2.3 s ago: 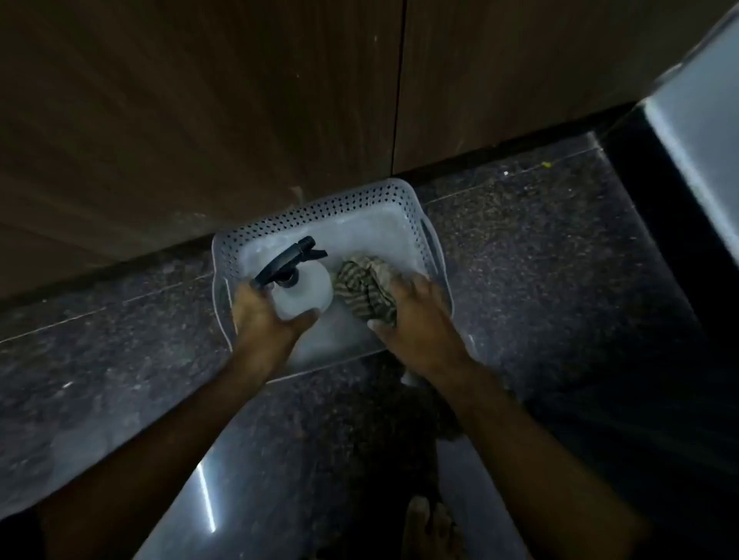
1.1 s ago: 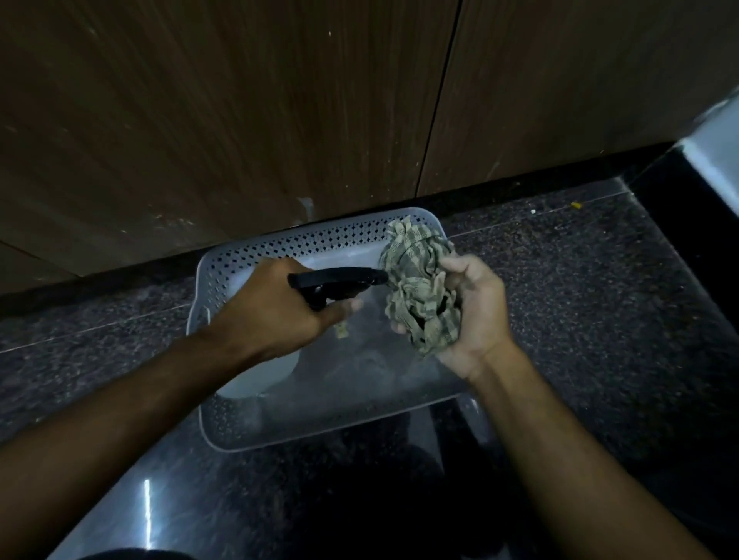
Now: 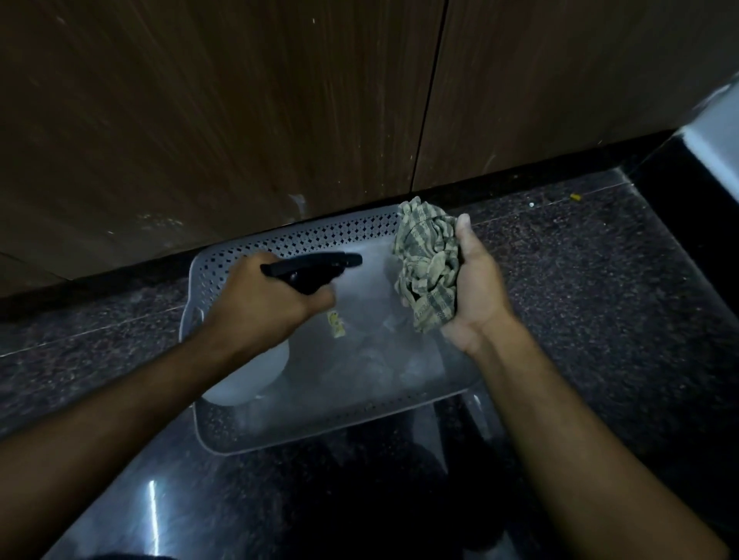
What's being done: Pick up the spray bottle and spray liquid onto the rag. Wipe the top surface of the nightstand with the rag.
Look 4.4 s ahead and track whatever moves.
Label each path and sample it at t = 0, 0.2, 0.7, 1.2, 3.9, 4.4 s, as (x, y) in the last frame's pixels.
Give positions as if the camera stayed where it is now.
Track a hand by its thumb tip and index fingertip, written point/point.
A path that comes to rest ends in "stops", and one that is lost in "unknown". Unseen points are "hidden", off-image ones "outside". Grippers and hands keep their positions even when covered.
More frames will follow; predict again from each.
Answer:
left hand: (335, 286)/(319, 293) (331, 264)/(311, 277) (340, 297)/(318, 312) (342, 296)/(319, 313) unknown

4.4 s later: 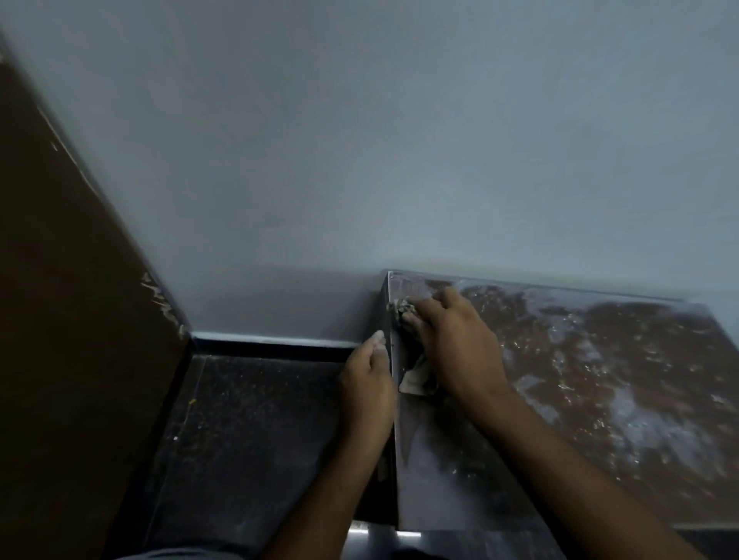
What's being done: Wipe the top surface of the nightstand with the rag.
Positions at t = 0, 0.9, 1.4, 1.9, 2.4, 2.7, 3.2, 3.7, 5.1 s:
green checked rag: (409, 323) (397, 274) (421, 342) (458, 315) (436, 279) (412, 338) (410, 319) (446, 308) (414, 327)
left hand: (378, 348)/(380, 329) (389, 303)/(387, 294) (406, 343)/(402, 342) (433, 324)/(422, 301) (388, 307)/(389, 296) (382, 366)/(391, 350) (390, 393)/(377, 364) (401, 339)/(399, 324) (391, 328)/(382, 320)
right hand: (407, 313)/(409, 308) (400, 273)/(403, 270) (428, 341)/(423, 332) (476, 318)/(464, 309) (445, 279)/(441, 277) (424, 344)/(411, 330) (422, 320)/(409, 309) (453, 312)/(447, 304) (422, 342)/(413, 326)

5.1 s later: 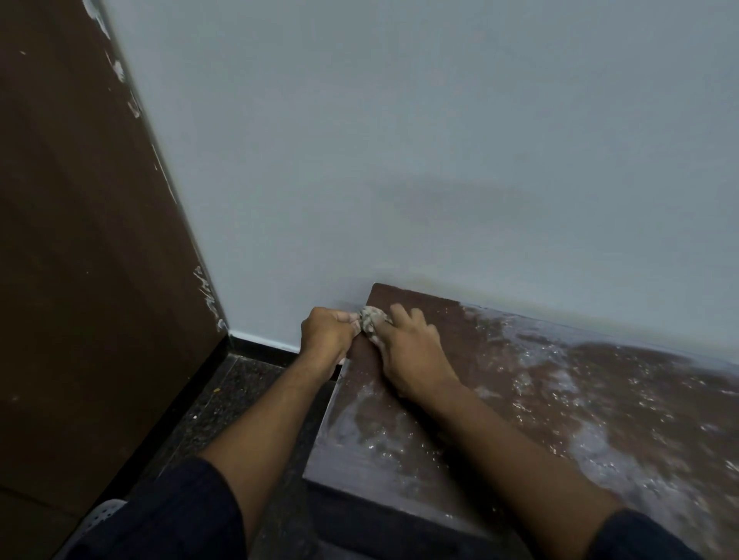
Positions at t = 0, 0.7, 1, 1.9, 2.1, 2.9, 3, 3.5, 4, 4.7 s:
green checked rag: (373, 321) (443, 297) (363, 309) (347, 360) (388, 334) (392, 292) (428, 293) (357, 328) (392, 301) (360, 355)
left hand: (359, 324)/(355, 318) (360, 321)/(356, 315) (357, 326)/(356, 326) (325, 391)/(343, 399) (338, 364)/(350, 363) (350, 334)/(352, 317) (349, 335)/(351, 312) (329, 333)/(344, 327) (360, 310)/(379, 318) (312, 367)/(334, 371)
right hand: (376, 334)/(376, 322) (458, 303)/(454, 300) (376, 314)/(372, 306) (357, 367)/(349, 348) (398, 342)/(391, 320) (401, 298)/(399, 284) (432, 297)/(430, 282) (379, 335)/(367, 315) (403, 308)/(397, 290) (379, 363)/(360, 339)

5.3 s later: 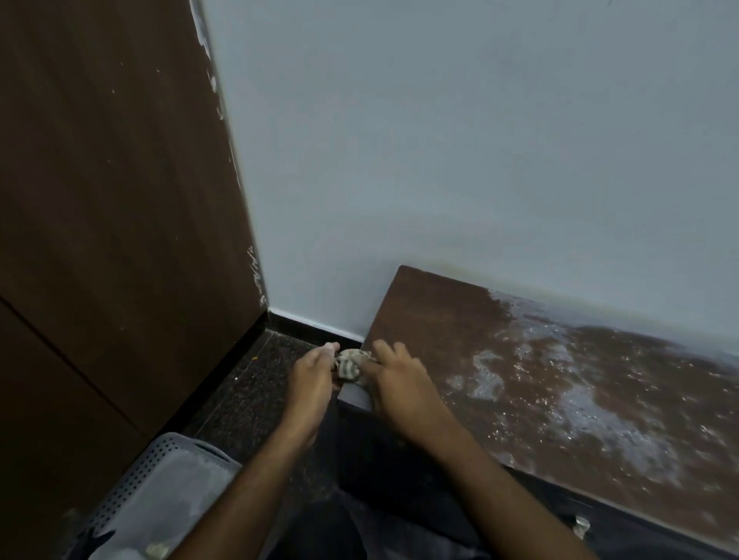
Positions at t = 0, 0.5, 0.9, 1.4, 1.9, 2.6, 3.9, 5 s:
green checked rag: (352, 366) (358, 365) (355, 368) (398, 357) (426, 352) (437, 313) (500, 379) (462, 373)
left hand: (330, 351)/(343, 348) (326, 353)/(341, 351) (320, 354)/(338, 354) (355, 362)/(357, 349) (375, 351)/(374, 334) (380, 325)/(380, 308) (443, 365)/(451, 356) (439, 332)/(447, 322)
right hand: (363, 377)/(352, 356) (367, 384)/(361, 352) (365, 384)/(359, 357) (410, 371)/(406, 345) (428, 363)/(432, 353) (442, 317)/(444, 310) (506, 393)/(508, 375) (468, 384)/(462, 364)

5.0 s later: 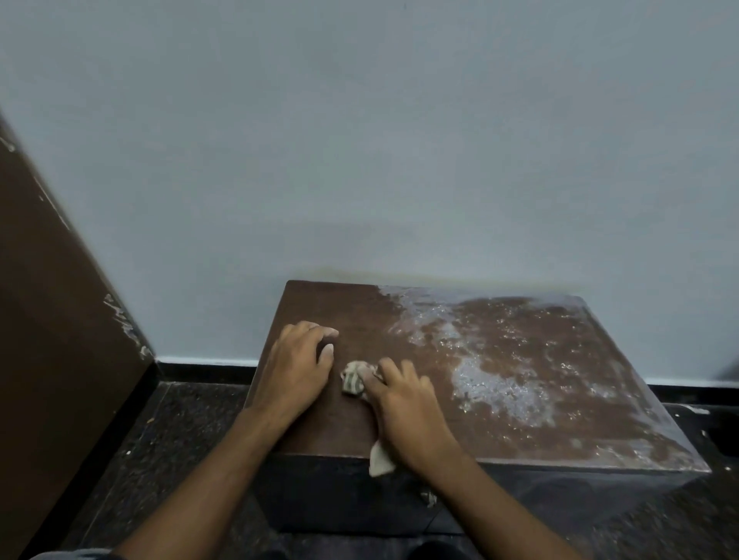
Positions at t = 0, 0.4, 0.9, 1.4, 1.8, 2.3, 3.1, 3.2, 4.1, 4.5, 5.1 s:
green checked rag: (359, 380) (380, 319) (370, 289) (311, 317) (329, 286) (311, 285) (317, 321) (275, 356) (279, 390) (329, 379) (335, 394)
left hand: (330, 345)/(337, 331) (359, 332)/(363, 316) (347, 307)/(350, 295) (298, 305)/(303, 292) (276, 305)/(275, 291) (270, 311)/(271, 304) (245, 350)/(253, 341) (235, 355)/(247, 346) (243, 383)/(255, 370) (263, 381)/(274, 368) (319, 386)/(330, 375)
right hand: (366, 390)/(359, 370) (385, 322)/(385, 314) (377, 292)/(375, 288) (319, 327)/(314, 316) (341, 290)/(340, 285) (324, 288)/(318, 281) (332, 329)/(327, 308) (289, 362)/(283, 346) (292, 414)/(280, 381) (338, 406)/(338, 376) (340, 422)/(341, 378)

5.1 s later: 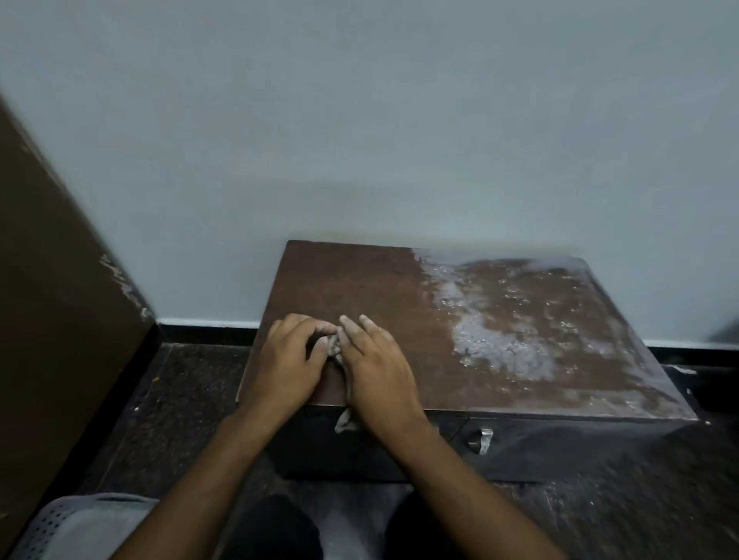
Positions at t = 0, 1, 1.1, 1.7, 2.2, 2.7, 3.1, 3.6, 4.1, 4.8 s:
green checked rag: (337, 350) (429, 279) (416, 362) (431, 250) (400, 248) (390, 254) (367, 246) (401, 245) (297, 241) (297, 401)
left hand: (322, 341)/(332, 330) (405, 299)/(409, 283) (398, 287)/(403, 268) (396, 267)/(398, 250) (381, 263)/(383, 237) (358, 264)/(366, 250) (338, 257)/(342, 247) (348, 259)/(349, 245) (278, 259)/(276, 242) (267, 296)/(275, 286)
right hand: (342, 376)/(343, 334) (434, 295)/(437, 268) (415, 319)/(407, 288) (444, 262)/(440, 243) (407, 260)/(403, 250) (394, 264)/(389, 252) (374, 260)/(369, 247) (404, 261)/(409, 238) (302, 252)/(300, 234) (282, 350)/(261, 325)

